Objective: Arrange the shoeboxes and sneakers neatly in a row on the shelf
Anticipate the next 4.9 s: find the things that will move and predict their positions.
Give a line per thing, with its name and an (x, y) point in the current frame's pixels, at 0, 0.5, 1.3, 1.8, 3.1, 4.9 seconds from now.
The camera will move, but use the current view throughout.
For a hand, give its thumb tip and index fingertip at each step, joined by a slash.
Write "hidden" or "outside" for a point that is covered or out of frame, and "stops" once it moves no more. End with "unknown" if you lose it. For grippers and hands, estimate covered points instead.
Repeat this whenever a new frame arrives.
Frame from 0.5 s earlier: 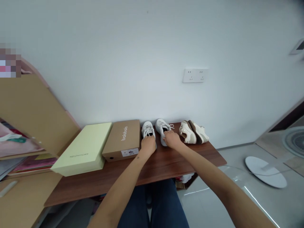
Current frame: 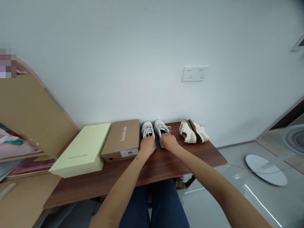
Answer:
white sneaker with grey sole: (148, 132) (149, 135) (149, 135) (149, 135) (149, 135) (155, 133)
white sneaker with grey sole: (161, 131) (165, 131) (165, 131) (165, 131) (165, 131) (171, 133)
cream sneaker with brown sole: (188, 132) (188, 132) (188, 130) (181, 125) (182, 126) (182, 129)
cream sneaker with brown sole: (199, 132) (199, 132) (199, 130) (195, 123) (195, 127) (193, 128)
left hand: (152, 145)/(154, 142) (175, 140)/(174, 132) (190, 141)/(188, 140) (189, 135)/(189, 133) (190, 130)/(190, 126) (153, 140)/(153, 139)
right hand: (162, 142)/(162, 139) (184, 130)/(184, 126) (205, 142)/(203, 139) (200, 133)/(197, 128) (195, 128)/(193, 124) (178, 136)/(174, 136)

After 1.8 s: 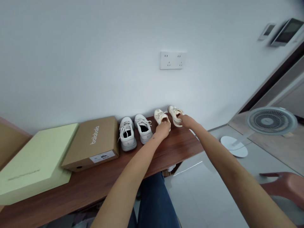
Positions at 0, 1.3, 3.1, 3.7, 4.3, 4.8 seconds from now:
white sneaker with grey sole: (127, 133) (127, 133) (134, 130) stops
white sneaker with grey sole: (143, 129) (143, 129) (151, 128) stops
cream sneaker with brown sole: (161, 118) (162, 120) (163, 122) (163, 122) (169, 122) (169, 125)
cream sneaker with brown sole: (176, 115) (175, 120) (173, 121) (174, 119) (177, 121) (180, 122)
left hand: (169, 129)/(169, 126) (170, 123)/(170, 119) (130, 138)/(131, 138) (174, 139)/(166, 130) (168, 127)/(171, 126) (147, 158)/(141, 148)
right hand: (180, 125)/(178, 120) (175, 120)/(174, 116) (158, 130)/(155, 131) (178, 125)/(181, 120) unknown

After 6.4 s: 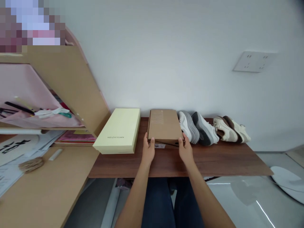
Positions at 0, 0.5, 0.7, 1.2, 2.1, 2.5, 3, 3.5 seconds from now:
pale yellow shoebox: (119, 130) (119, 131) (117, 133) (126, 134) stops
left hand: (153, 139)/(148, 134) (89, 147)/(100, 144) (87, 147)/(95, 139) (123, 155)/(122, 143) (100, 147)/(99, 142) (112, 184)/(114, 177) unknown
right hand: (181, 140)/(183, 134) (124, 141)/(133, 132) (130, 143)/(132, 138) (146, 145)/(139, 147) (139, 156)/(143, 141) (151, 176)/(147, 173) (138, 153)/(144, 142) (131, 142)/(143, 133)

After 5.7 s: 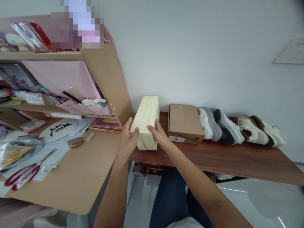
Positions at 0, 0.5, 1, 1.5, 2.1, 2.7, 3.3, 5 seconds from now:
pale yellow shoebox: (146, 122) (150, 122) (153, 123) (144, 121) stops
left hand: (138, 128)/(132, 118) (134, 133)/(136, 131) unknown
right hand: (148, 125)/(155, 116) (155, 127)/(160, 119) (162, 128)/(164, 120) (157, 126)/(157, 121) (153, 131)/(153, 126) (153, 133)/(158, 128) (194, 126)/(196, 119) (193, 124)/(192, 116)

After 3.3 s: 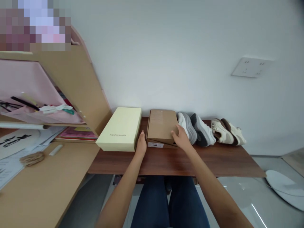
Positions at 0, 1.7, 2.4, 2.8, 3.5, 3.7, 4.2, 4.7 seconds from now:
brown cardboard shoebox: (163, 127) (160, 126) (166, 127) (162, 123) (158, 127) stops
left hand: (144, 133)/(145, 131) (153, 129)/(150, 123) (152, 144)/(153, 144) (147, 132)/(147, 131) (146, 134)/(145, 131) (147, 134)/(145, 131) (147, 144)/(139, 139) (178, 157)/(175, 150)
right hand: (172, 131)/(174, 124) (168, 131)/(169, 122) (188, 130)/(183, 125) (181, 131)/(178, 134) (174, 136)/(172, 138) (173, 135)/(171, 138) (181, 143)/(179, 140) (221, 156)/(216, 153)

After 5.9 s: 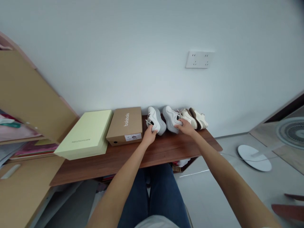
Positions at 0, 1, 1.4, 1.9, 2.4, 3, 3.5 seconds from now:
white sneaker with grey sole: (172, 119) (166, 120) stops
cream sneaker with brown sole: (189, 118) (189, 118) (189, 118) (189, 118) (189, 119) (187, 118) (182, 115)
cream sneaker with brown sole: (199, 119) (199, 119) (199, 119) (199, 119) (199, 118) (200, 118) (193, 114)
left hand: (157, 131)/(156, 127) (154, 133)/(155, 129) (157, 131)/(156, 126) (185, 131)/(184, 125) (190, 131)/(187, 125) (190, 127)/(189, 124) (188, 126)/(188, 122)
right hand: (175, 126)/(176, 124) (168, 130)/(167, 125) (169, 128)/(169, 123) (202, 120)/(201, 117) (204, 125)/(205, 122) (201, 125)/(201, 122) (195, 124)/(194, 119)

